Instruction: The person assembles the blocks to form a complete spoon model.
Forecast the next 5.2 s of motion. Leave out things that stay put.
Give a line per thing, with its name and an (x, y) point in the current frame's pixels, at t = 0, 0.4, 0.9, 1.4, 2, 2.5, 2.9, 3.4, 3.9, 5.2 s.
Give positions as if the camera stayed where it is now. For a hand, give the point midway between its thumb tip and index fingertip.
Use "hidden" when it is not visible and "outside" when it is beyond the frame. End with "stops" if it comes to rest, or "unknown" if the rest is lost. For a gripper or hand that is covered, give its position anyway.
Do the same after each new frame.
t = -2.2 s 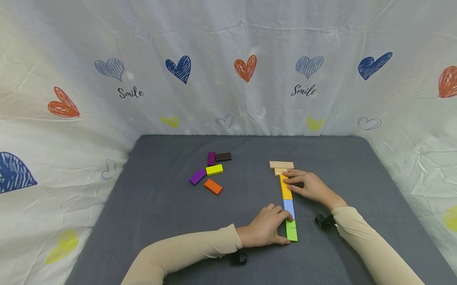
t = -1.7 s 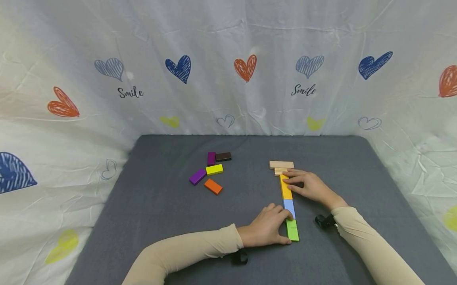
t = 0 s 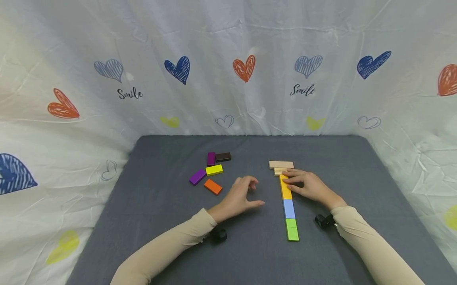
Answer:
red-orange block: (213, 187) (213, 187) (213, 187) (213, 187) (213, 187) (212, 186) (213, 186) (225, 179) (251, 161) (266, 153)
left hand: (259, 194) (227, 167) (218, 168) (215, 170) (213, 186) (212, 186) (212, 187) (225, 180) (248, 163) (264, 154)

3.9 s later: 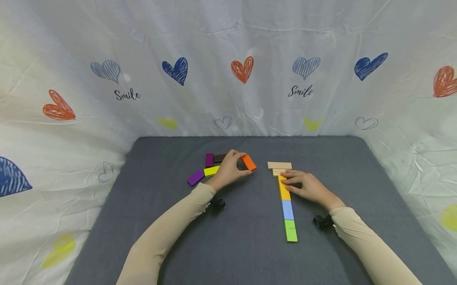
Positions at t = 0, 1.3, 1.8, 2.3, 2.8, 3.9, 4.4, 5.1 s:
red-orange block: (249, 162) (264, 154) stops
left hand: (247, 164) (262, 155) (264, 156) (264, 156) (259, 158) (195, 172) (195, 179) (195, 178)

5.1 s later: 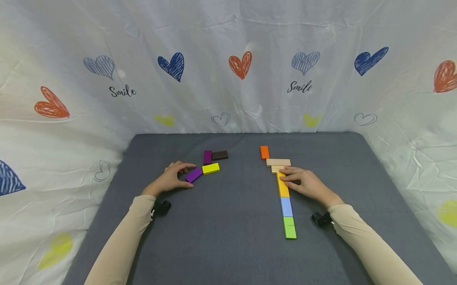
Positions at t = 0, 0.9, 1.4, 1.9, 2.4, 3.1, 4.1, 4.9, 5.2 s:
bright violet block: (194, 175) (192, 172) (192, 166) (199, 163) (205, 163) (215, 162) (235, 161) (252, 158) (258, 156)
left hand: (193, 176) (185, 174) (185, 169) (192, 166) (198, 165) (208, 164) (228, 163) (245, 160) (252, 158)

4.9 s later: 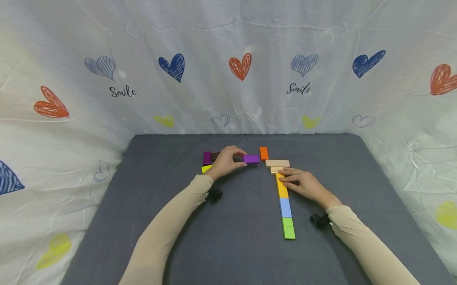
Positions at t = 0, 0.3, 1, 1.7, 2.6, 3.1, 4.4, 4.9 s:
bright violet block: (251, 159) (258, 157) (270, 152) (277, 154) stops
left hand: (245, 161) (251, 159) (264, 153) (270, 154) stops

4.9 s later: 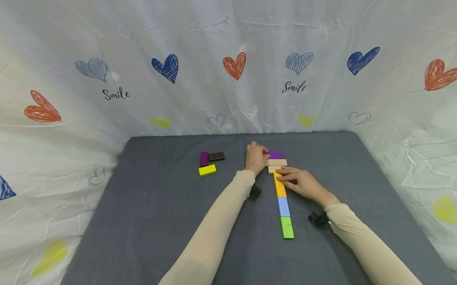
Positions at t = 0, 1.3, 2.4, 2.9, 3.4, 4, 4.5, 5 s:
dark purple block: (204, 158) (204, 158) (204, 157) (204, 158) (203, 156) (210, 149) (231, 145) (255, 144)
left hand: (266, 153) (206, 150) (203, 156) (201, 163) (198, 163) (205, 155) (225, 148) (248, 145)

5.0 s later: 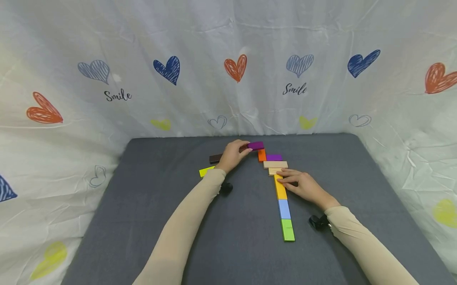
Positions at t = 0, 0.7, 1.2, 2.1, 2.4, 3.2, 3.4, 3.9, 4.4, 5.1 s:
dark purple block: (256, 146) (269, 150) (272, 150) stops
left hand: (249, 147) (263, 149) (266, 148) (267, 149) (268, 149) (268, 152) (268, 152) (266, 151) (253, 151) (210, 168)

